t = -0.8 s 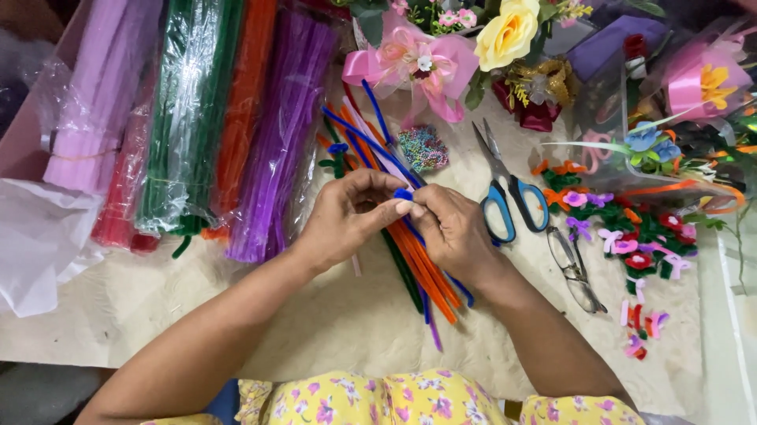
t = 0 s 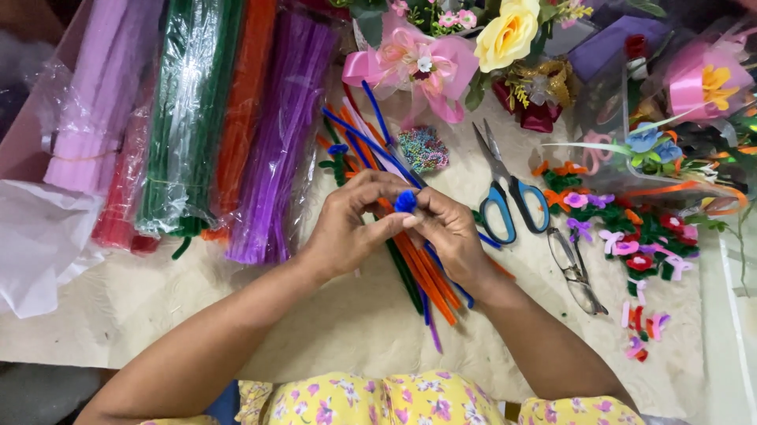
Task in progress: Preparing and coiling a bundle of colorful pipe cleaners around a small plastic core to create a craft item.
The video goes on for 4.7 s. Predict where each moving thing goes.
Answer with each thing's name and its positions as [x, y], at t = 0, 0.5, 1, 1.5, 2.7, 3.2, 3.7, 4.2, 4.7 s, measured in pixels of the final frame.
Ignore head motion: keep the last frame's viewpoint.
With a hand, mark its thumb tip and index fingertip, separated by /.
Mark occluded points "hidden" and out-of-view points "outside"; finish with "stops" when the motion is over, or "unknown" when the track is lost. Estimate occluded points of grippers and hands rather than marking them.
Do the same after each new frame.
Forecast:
left hand: [414, 219]/[411, 193] [405, 216]/[406, 206] [409, 216]/[412, 207] [410, 219]/[415, 209] [398, 197]/[402, 191] [411, 207]/[415, 188] [411, 214]/[412, 193] [411, 211]/[419, 182] [410, 212]/[412, 197]
right hand: [407, 215]/[403, 223] [422, 207]/[412, 190] [423, 211]/[418, 201] [417, 219]/[423, 213] [396, 235]/[397, 211] [424, 200]/[419, 208] [420, 207]/[413, 203] [425, 211]/[417, 209] [421, 217]/[419, 215]

